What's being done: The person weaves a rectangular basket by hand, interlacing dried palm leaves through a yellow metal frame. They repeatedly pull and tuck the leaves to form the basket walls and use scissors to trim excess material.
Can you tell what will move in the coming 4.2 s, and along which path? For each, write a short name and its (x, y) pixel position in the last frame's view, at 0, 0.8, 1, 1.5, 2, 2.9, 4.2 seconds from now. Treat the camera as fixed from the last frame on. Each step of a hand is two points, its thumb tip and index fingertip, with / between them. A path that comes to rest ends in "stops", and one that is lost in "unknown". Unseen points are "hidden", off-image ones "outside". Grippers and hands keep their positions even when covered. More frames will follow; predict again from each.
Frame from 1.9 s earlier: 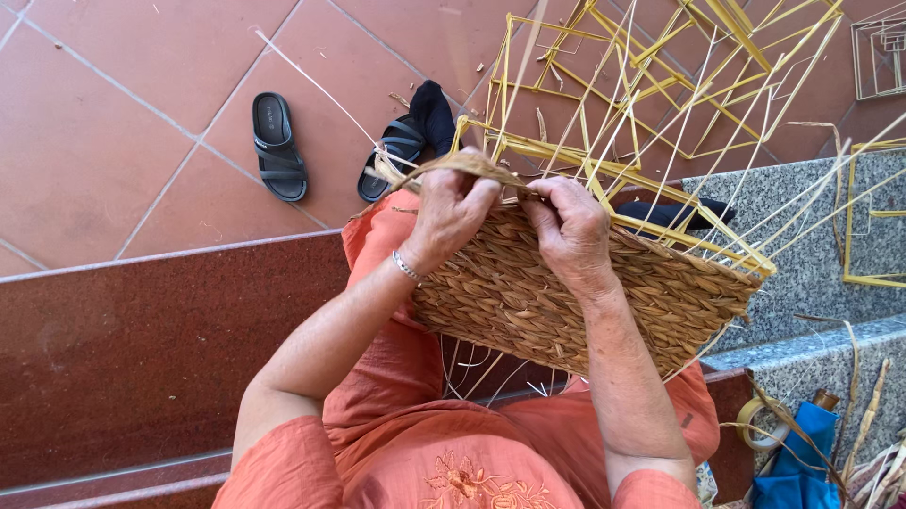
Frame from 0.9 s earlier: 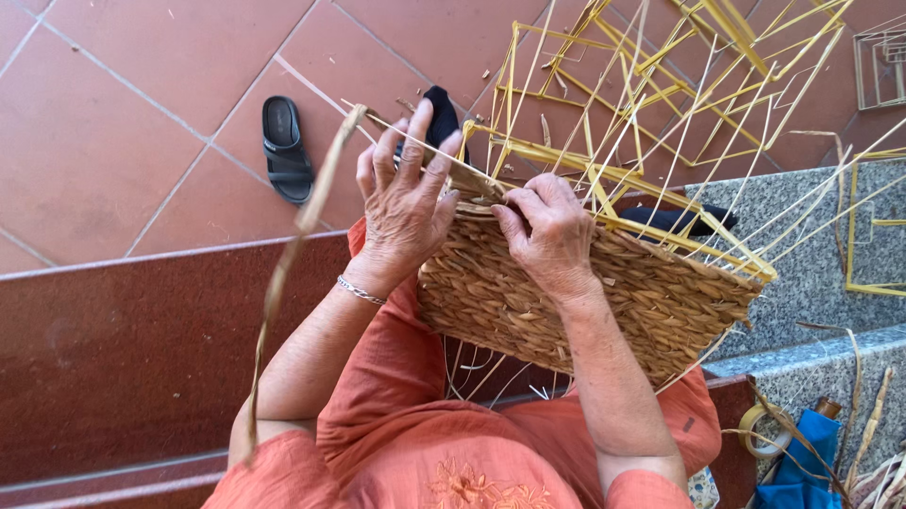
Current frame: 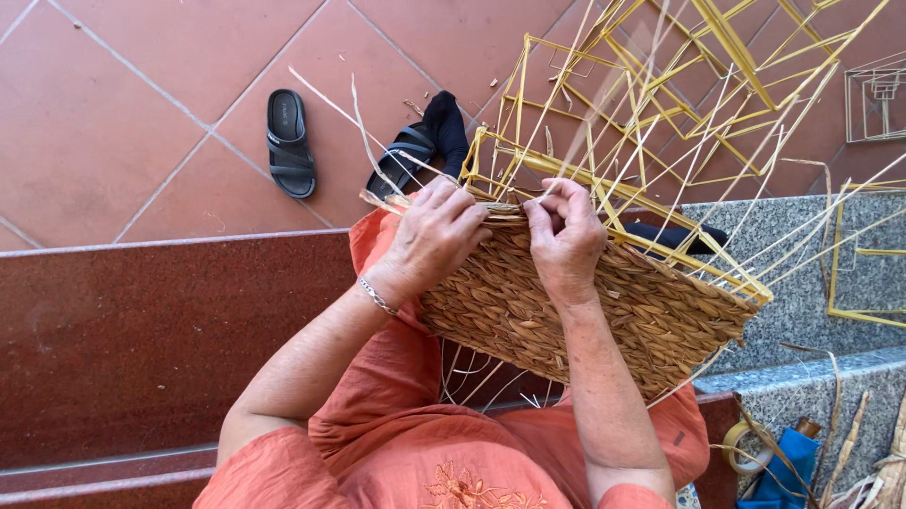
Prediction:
long dried leaf strand: (503, 212) (349, 159) (405, 95) (473, 102) (423, 98) (454, 186) (525, 150)
short dried leaf strand: (387, 207) (320, 174) (322, 60) (427, 33) (443, 68) (403, 168) (400, 166)
left hand: (486, 234)/(483, 214) (444, 197)/(455, 189) (474, 196)/(494, 183) (503, 143)/(508, 137) (472, 202)/(485, 159) (451, 212)/(451, 188) (489, 212)/(495, 189)
right hand: (529, 199)/(549, 183) (507, 222)/(507, 202) (513, 201)/(518, 192) (526, 199)/(529, 185) (505, 210)/(506, 196) (506, 187)/(497, 180) (510, 220)/(506, 211)

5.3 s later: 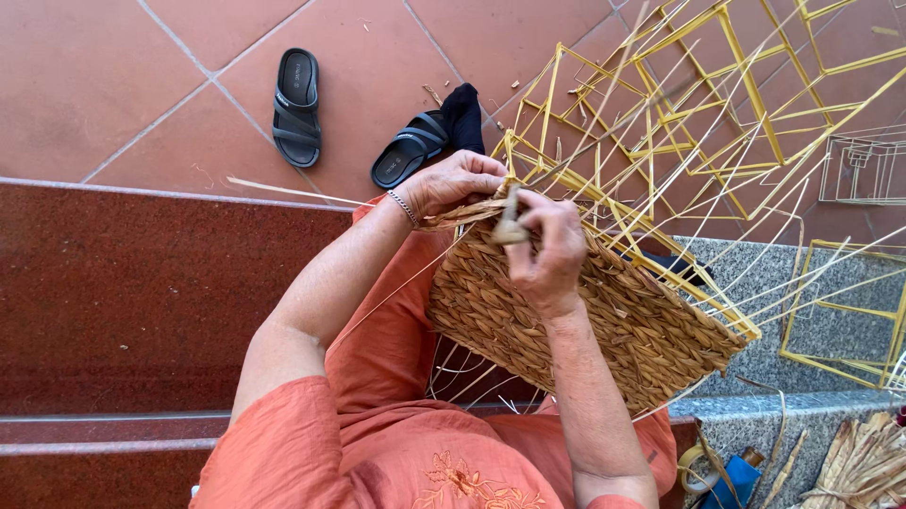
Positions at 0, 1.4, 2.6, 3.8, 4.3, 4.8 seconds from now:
long dried leaf strand: (510, 226) (316, 252) (564, 355) (577, 350) stops
short dried leaf strand: (460, 215) (407, 200) (412, 183) (421, 141) stops
left hand: (504, 183)/(511, 190) (371, 239)/(387, 239) (476, 209)/(478, 204) (473, 206)/(481, 185) (483, 205)/(480, 198) (489, 203)/(497, 168)
right hand: (510, 220)/(525, 222) (525, 224)/(495, 233) (551, 243)/(547, 238) (562, 246)/(556, 240) stops

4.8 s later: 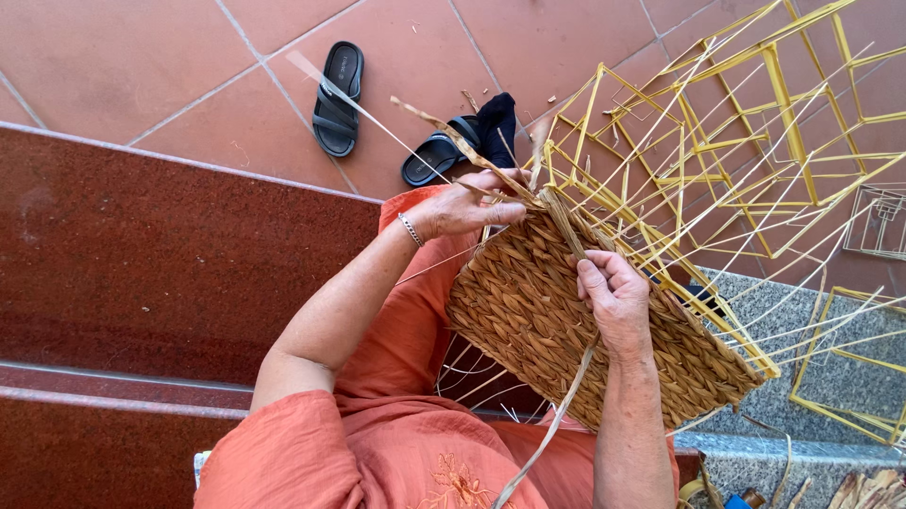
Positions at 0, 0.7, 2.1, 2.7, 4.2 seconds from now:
long dried leaf strand: (583, 368) (580, 368) (509, 357) (538, 348) (538, 348)
short dried leaf strand: (460, 141) (478, 171) (513, 158) hidden (580, 251)
left hand: (516, 211)/(526, 178) (538, 199)/(535, 186) (531, 179)/(525, 179) (521, 183)/(537, 196) (536, 240)/(546, 227)
right hand: (582, 265)/(577, 259) (583, 269)/(577, 262) (505, 265)/(522, 265) (551, 187)/(545, 195) (553, 275)/(556, 257)

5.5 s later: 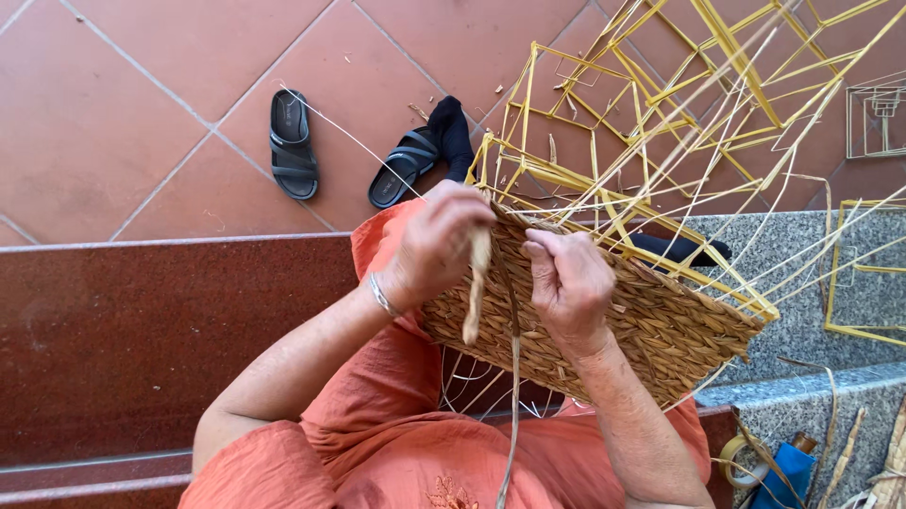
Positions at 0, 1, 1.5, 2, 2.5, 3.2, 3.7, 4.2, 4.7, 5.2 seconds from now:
long dried leaf strand: (515, 353) (515, 353) (507, 250) (590, 344) (612, 375) (529, 214) (530, 230) (571, 339) (563, 301) (560, 341)
short dried leaf strand: (477, 283) (511, 218) (552, 246) (522, 284) (522, 284) (522, 284) (519, 230) (541, 220) hidden hidden
left hand: (471, 238)/(482, 216) (510, 183)/(497, 186) (511, 185)/(531, 194) (527, 230)/(514, 203) (508, 206)/(508, 193) (520, 182)/(509, 166) (520, 197)/(536, 178) (510, 221)/(540, 207) (529, 204)/(545, 182) (528, 196)/(530, 179)
right hand: (529, 242)/(534, 237) (527, 228)/(531, 226) (509, 257)/(516, 242) (563, 200)/(578, 203) (546, 219)/(563, 212) (524, 219)/(547, 235) (512, 250)/(539, 225) (550, 217)/(555, 202) (567, 227)/(575, 217) (547, 236)/(562, 240)

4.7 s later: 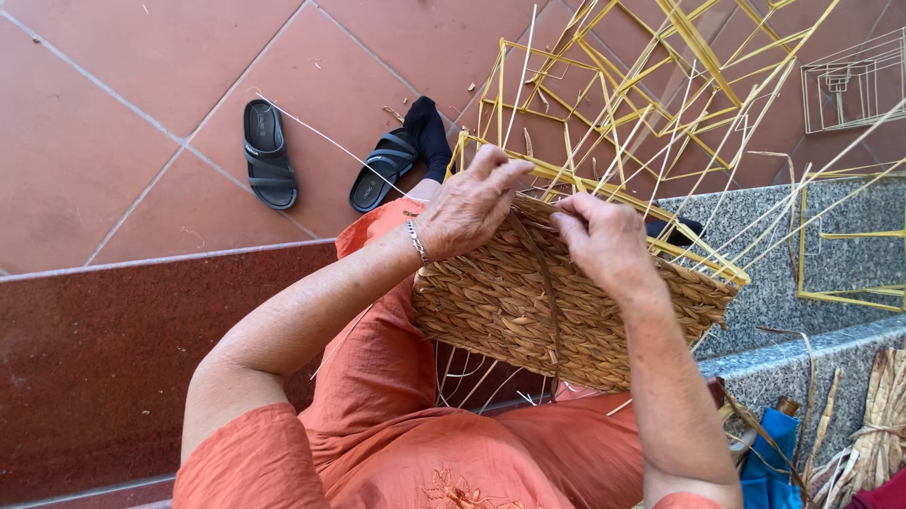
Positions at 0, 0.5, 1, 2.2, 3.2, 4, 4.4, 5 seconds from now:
woven basket on yellow frame: (572, 280) (568, 280) (567, 279) (563, 284) (563, 283) (565, 282) (562, 281) (539, 285)
long dried leaf strand: (549, 290) (550, 329) (539, 224) (554, 228) (544, 241) (539, 228) (590, 297) (518, 307)
left hand: (510, 197)/(523, 175) (507, 190)/(509, 173) (525, 195)/(526, 189) (529, 228)/(520, 210) (526, 192)/(535, 157) (527, 240)/(549, 214) (537, 229)/(549, 212) (520, 196)/(517, 184)
right hand: (548, 217)/(554, 207) (530, 227)/(544, 230) (523, 247)/(538, 239) (568, 201)/(587, 206) (557, 235)/(571, 237) (561, 221)/(559, 216) (558, 220)/(563, 225) (530, 219)/(539, 228)

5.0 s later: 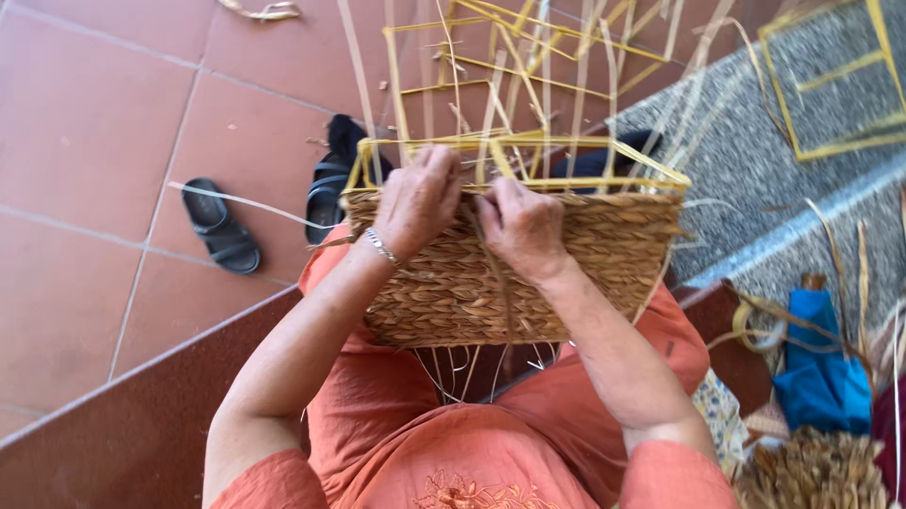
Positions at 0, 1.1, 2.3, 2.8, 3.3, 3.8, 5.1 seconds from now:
woven basket on yellow frame: (512, 254) (433, 229) (501, 249) (457, 235) (437, 223) (500, 244) (500, 244)
long dried leaf strand: (500, 283) (406, 247) (490, 263) (437, 241) (423, 219) (520, 255) (520, 255)
curved dried leaf strand: (838, 269) (836, 312) (819, 232) (771, 293) (741, 310) (783, 302) (807, 376)
left hand: (458, 177)/(450, 167) (327, 150)/(321, 148) (404, 198)/(407, 192) (323, 178)/(327, 176) (304, 160)/(305, 159) (432, 266)/(440, 260) (531, 343)/(541, 327)
right hand: (479, 194)/(491, 200) (669, 275)/(673, 273) (727, 253)/(737, 252) (687, 332)/(690, 329) (626, 322)/(626, 321) (670, 340)/(676, 336) (547, 340)/(551, 335)

